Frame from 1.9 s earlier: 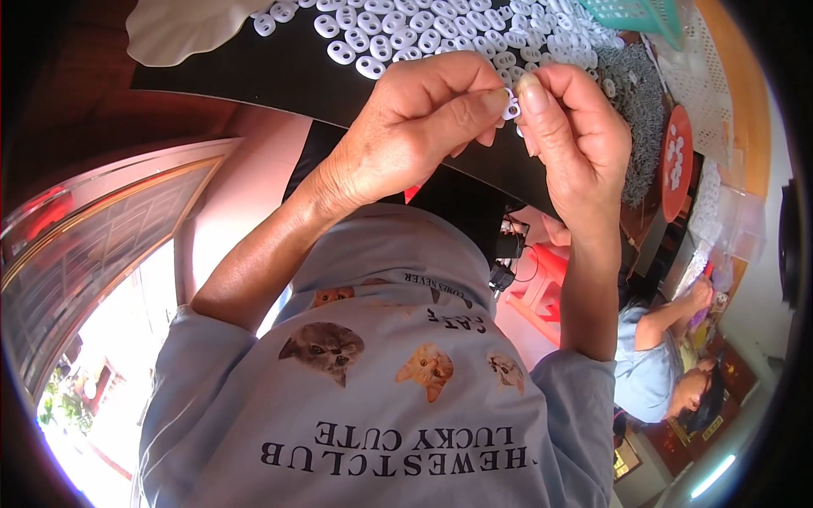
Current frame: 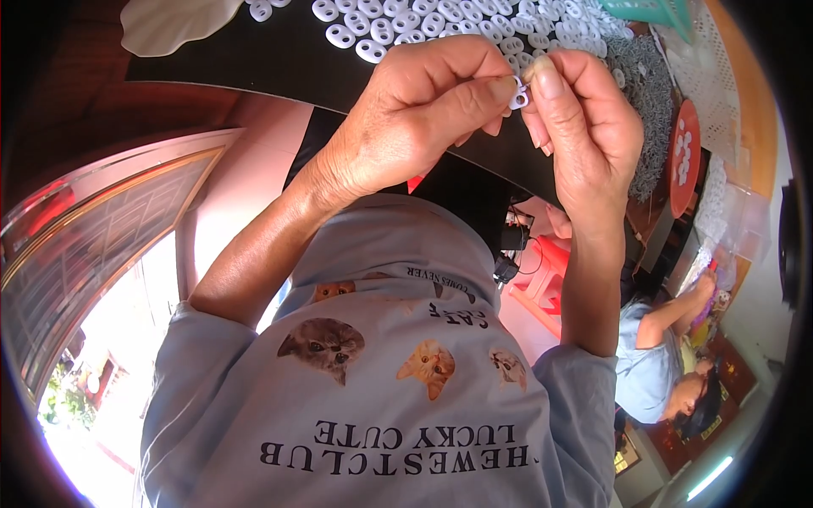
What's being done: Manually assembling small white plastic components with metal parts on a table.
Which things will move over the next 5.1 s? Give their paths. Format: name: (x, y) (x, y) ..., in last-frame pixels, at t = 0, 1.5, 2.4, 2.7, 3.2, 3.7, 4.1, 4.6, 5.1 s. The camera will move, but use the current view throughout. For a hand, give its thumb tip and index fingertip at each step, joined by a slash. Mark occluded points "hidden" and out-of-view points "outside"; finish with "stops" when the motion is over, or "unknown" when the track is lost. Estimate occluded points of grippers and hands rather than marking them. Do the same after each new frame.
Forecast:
right hand: (536, 70)/(527, 76) (515, 104)/(516, 112) (507, 112)/(509, 114) (515, 109)/(516, 110) (512, 106)/(513, 108) (520, 98)/(519, 100) (539, 93)/(531, 97) (534, 88)/(525, 96) (527, 87)/(523, 94)

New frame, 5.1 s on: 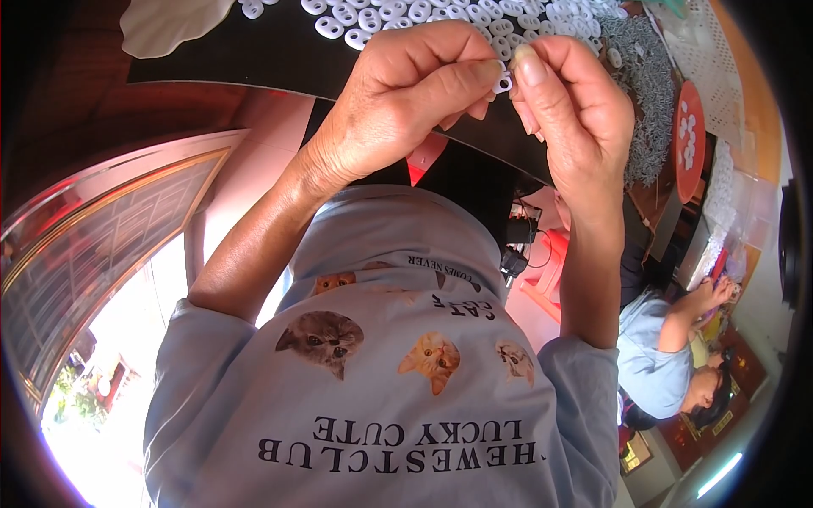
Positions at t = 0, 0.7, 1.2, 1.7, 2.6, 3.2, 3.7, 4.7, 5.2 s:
right hand: (517, 59)/(515, 69) (514, 51)/(502, 57) (511, 49)/(500, 57) (512, 51)/(498, 59) (507, 55)/(497, 69) (516, 62)/(501, 73) unknown

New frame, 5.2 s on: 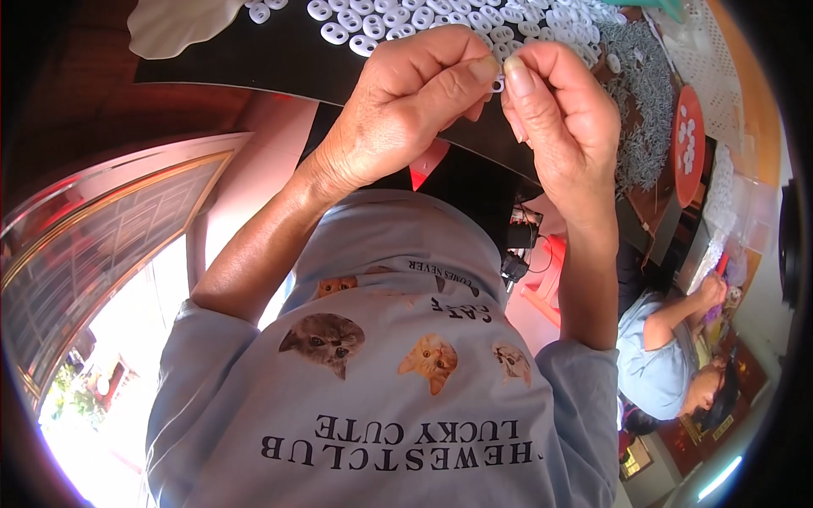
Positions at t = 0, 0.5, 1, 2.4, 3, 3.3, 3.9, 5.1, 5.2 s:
right hand: (508, 71)/(508, 79) (500, 63)/(500, 75) (511, 75)/(505, 94) (513, 82)/(515, 95) (514, 77)/(514, 91) (503, 70)/(506, 86) (499, 75)/(505, 85) (629, 103)/(629, 90) (621, 104)/(622, 92)

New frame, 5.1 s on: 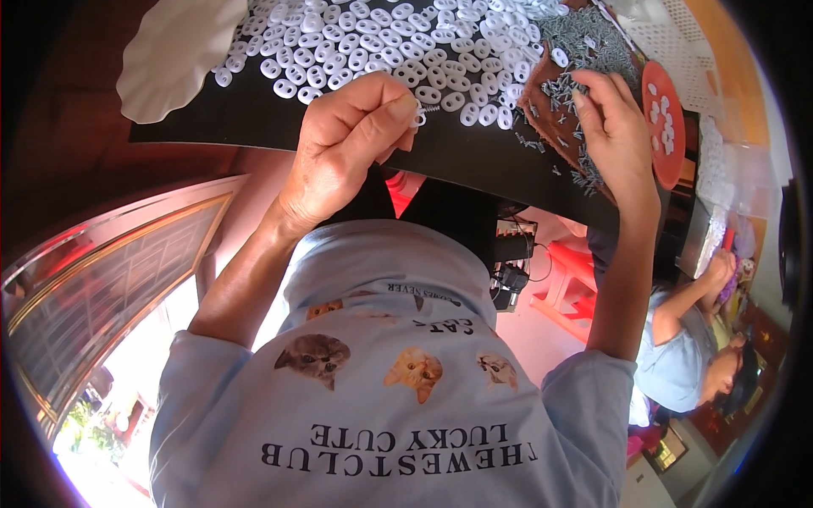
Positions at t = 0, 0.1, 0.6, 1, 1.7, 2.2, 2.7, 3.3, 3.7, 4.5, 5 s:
small white plastic insert: (419, 117) (422, 118) (428, 120) (430, 120) (436, 118) (429, 108) (425, 114) (429, 115) (433, 110) (427, 101) (426, 112)
white oval two-hole plastic shell: hidden hidden hidden hidden (459, 55) (461, 68) (443, 90) (450, 98) (439, 100) (435, 98) (442, 105)
left hand: (403, 103)/(411, 127) (408, 106)/(414, 127) (414, 114)/(419, 128) (411, 119)/(424, 129) (417, 117)/(426, 130) (410, 103)/(422, 116) (410, 107)/(422, 120) (410, 107)/(424, 121) (419, 104)/(421, 127) (404, 98)/(424, 111) (407, 90)/(428, 111)
right hand: (582, 95)/(580, 81) (574, 98)/(574, 86) (507, 93)/(504, 84) (473, 73)/(465, 56) (469, 55)/(469, 39) (453, 53)/(461, 54) (443, 76)/(446, 83) (447, 76)/(449, 83) (431, 79)/(434, 87) (403, 125)/(424, 89) (428, 132)/(435, 94)

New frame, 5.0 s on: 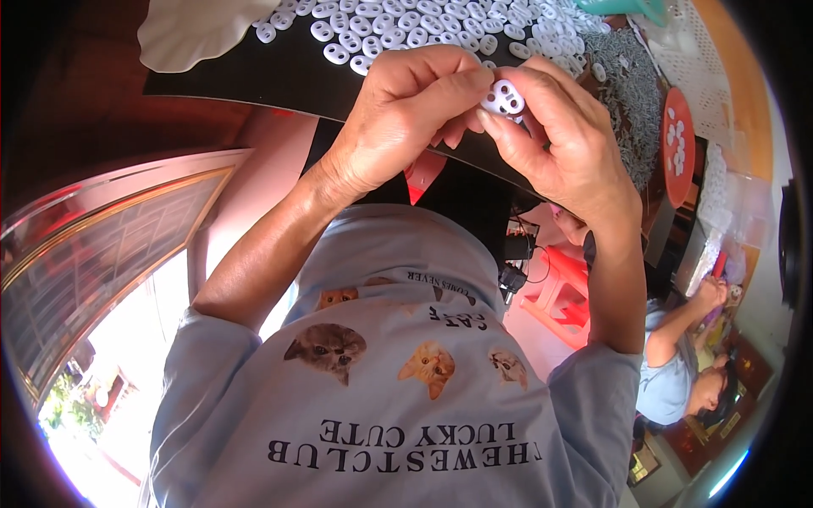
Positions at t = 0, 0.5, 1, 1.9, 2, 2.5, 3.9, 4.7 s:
small white plastic insert: (492, 100) (496, 105) (502, 113) (502, 123) (504, 122) hidden hidden hidden
white oval two-hole plastic shell: (508, 97) (509, 96) (514, 111) (507, 122) (509, 121) (498, 121) hidden (619, 117)
left hand: (478, 76)/(491, 100) (491, 81)/(494, 100) (501, 94)/(492, 115) (500, 107)/(493, 130) (500, 108)/(495, 130) (484, 103)/(484, 125) (473, 103)/(479, 122) (491, 103)/(460, 137)
right hand: (488, 120)/(505, 85) (474, 117)/(510, 91) (490, 127)/(514, 104) (470, 138)/(519, 121) (470, 137)/(519, 122) (462, 136)/(505, 123) (453, 131)/(492, 111) (632, 124)/(618, 125)

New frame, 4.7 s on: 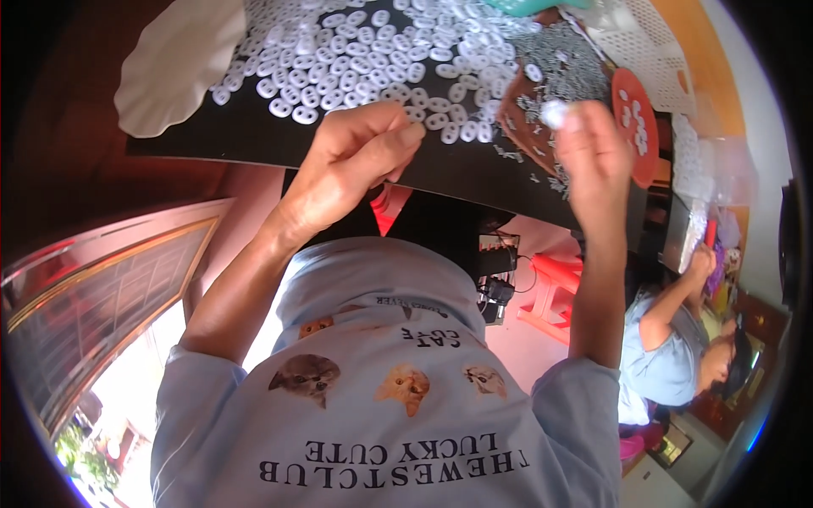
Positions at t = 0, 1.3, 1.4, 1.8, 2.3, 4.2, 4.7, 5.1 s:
left hand: (413, 131)/(392, 167) (426, 130)/(407, 128) (424, 129)/(408, 123) (425, 134)/(426, 110) (427, 129)/(427, 107) (425, 156)/(435, 106) (426, 215)/(418, 197) (389, 203)/(358, 200)
right hand: (567, 118)/(555, 122) (480, 131)/(499, 148) (477, 130)/(495, 147) (467, 131)/(487, 145) (472, 124)/(491, 138) (464, 205)/(483, 205) (447, 86)/(454, 80) (289, 97)/(272, 50)

